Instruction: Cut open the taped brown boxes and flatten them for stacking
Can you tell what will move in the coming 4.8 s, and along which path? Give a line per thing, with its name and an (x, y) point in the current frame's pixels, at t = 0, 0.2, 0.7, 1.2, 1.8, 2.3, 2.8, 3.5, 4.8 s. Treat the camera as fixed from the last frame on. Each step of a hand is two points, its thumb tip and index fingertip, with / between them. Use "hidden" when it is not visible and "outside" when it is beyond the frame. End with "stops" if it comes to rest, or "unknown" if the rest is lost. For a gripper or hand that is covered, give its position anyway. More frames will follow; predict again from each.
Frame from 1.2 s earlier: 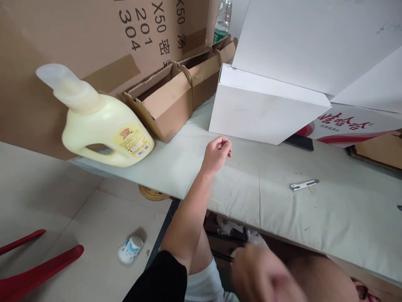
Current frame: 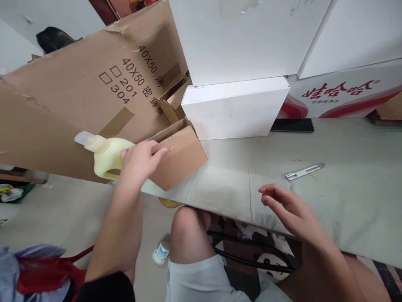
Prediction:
small brown cardboard box: (175, 154) (232, 162) (259, 174) (269, 187) (273, 177) (276, 167) (276, 171) (272, 171) (273, 178)
left hand: (167, 150)/(159, 157) (215, 172)/(210, 179) (219, 150)/(224, 153) (228, 160)/(230, 149) (232, 155)/(236, 152) (228, 153)/(236, 140) (232, 157)/(239, 147) (239, 156)/(232, 141) (244, 200)/(254, 167)
right hand: (262, 193)/(259, 195) (292, 176)/(289, 169) (311, 183)/(315, 172) (325, 197)/(300, 190) (323, 184)/(318, 164) (306, 194)/(317, 168) (327, 194)/(315, 186) (304, 204)/(311, 173) (316, 180)/(309, 181)

